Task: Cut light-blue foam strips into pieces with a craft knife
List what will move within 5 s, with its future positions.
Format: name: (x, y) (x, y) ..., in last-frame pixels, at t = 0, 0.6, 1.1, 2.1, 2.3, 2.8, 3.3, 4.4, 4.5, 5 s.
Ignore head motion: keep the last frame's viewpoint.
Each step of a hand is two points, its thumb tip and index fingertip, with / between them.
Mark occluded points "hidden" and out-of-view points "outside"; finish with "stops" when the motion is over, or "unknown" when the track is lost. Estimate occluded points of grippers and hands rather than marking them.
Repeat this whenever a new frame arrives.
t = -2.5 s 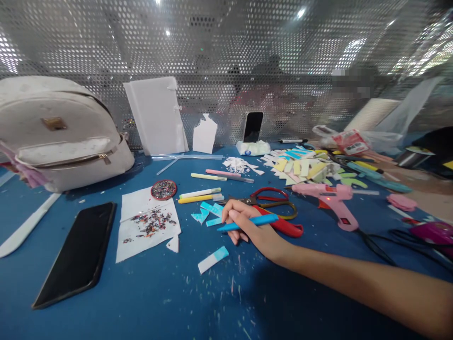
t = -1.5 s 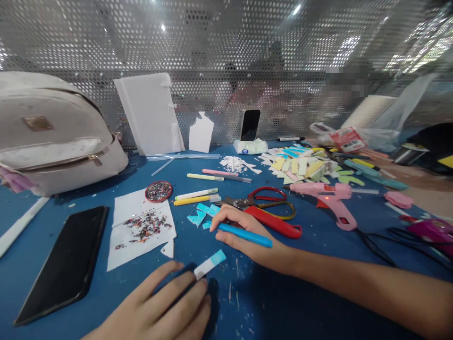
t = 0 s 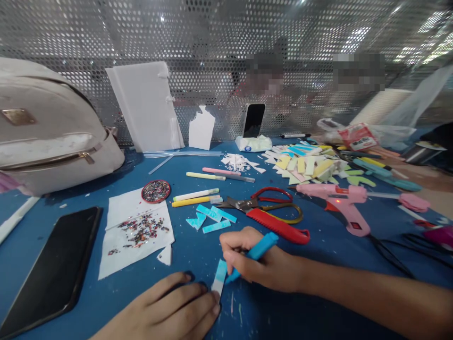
blue marker pen: (252, 257) (246, 256) (247, 257) (244, 258) (245, 256) (260, 255) (234, 254) (226, 257) stops
partly blue white foam strip: (219, 280) (219, 279) (219, 280) (218, 283) (218, 282) (219, 283) (217, 288) (215, 295) stops
left hand: outside/(220, 312) outside/(222, 294) (203, 321)/(218, 308) (201, 328)/(220, 308) (200, 329)/(219, 310) outside/(222, 313) outside/(223, 322) outside/(221, 324) outside/(221, 323) outside/(221, 325)
right hand: (220, 259)/(242, 270) (214, 262)/(237, 268) (215, 265)/(240, 271) (215, 263)/(236, 269) (216, 259)/(237, 268) (226, 248)/(241, 263) (196, 246)/(212, 267) (183, 254)/(224, 276) (180, 255)/(222, 275) (185, 257)/(223, 278)

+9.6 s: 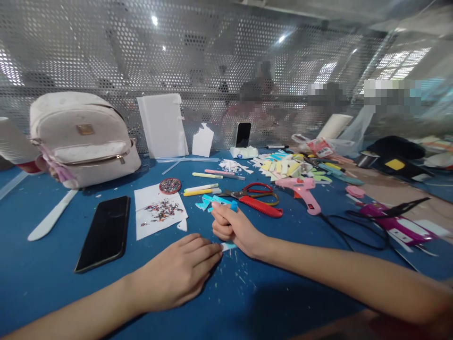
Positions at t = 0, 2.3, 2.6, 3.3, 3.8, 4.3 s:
blue marker pen: (234, 207) (240, 214) stops
partly blue white foam strip: (227, 246) hidden hidden (225, 237) stops
right hand: (211, 201)/(230, 222) (222, 209)/(234, 225) (222, 213)/(239, 226) (222, 213)/(239, 228) (222, 209)/(236, 226) (222, 208)/(235, 227)

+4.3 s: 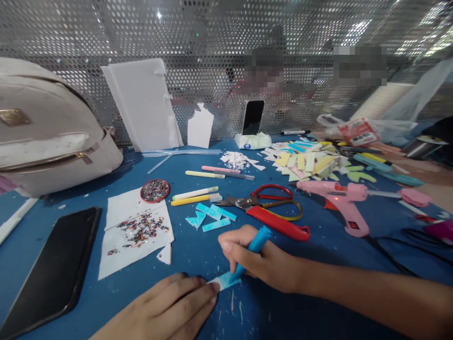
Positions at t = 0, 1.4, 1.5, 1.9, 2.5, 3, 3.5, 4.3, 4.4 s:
blue marker pen: (250, 254) (252, 251) (251, 249) (251, 248) (253, 255) (249, 257) (252, 265) (250, 245) (251, 250)
partly blue white foam strip: (224, 282) (225, 283) (225, 283) (225, 283) (225, 283) (226, 283) (224, 283) (220, 277) (218, 275)
left hand: (195, 329)/(218, 301) (198, 329)/(219, 298) (197, 331)/(218, 299) (195, 332)/(217, 299) (195, 328)/(218, 300) (197, 329)/(218, 301) (198, 325)/(217, 299) (192, 321)/(214, 299) (191, 313)/(209, 291)
right hand: (218, 240)/(238, 268) (220, 235)/(241, 267) (220, 235)/(240, 266) (221, 233)/(240, 264) (219, 249)/(242, 274) (219, 254)/(243, 272) (219, 258)/(244, 275) (223, 238)/(214, 235) (224, 242)/(214, 241)

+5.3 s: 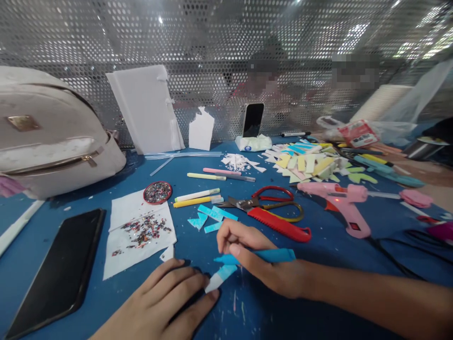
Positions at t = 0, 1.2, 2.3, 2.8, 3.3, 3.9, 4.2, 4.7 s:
right hand: (230, 244)/(228, 260) (221, 246)/(244, 261) (222, 246)/(242, 263) (221, 247)/(242, 262) (222, 250)/(246, 265) (222, 245)/(241, 263) (223, 248)/(244, 264) (222, 249)/(245, 265)

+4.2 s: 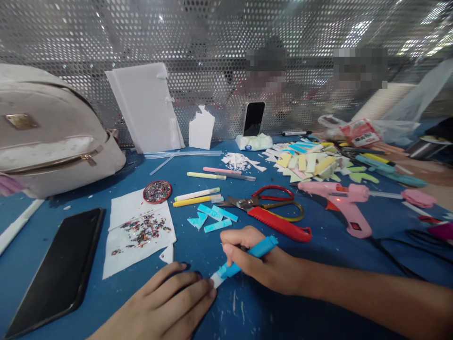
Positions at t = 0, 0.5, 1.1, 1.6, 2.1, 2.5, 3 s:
right hand: (223, 248)/(244, 264) (222, 249)/(246, 265) (221, 251)/(245, 267) (221, 241)/(243, 262) stops

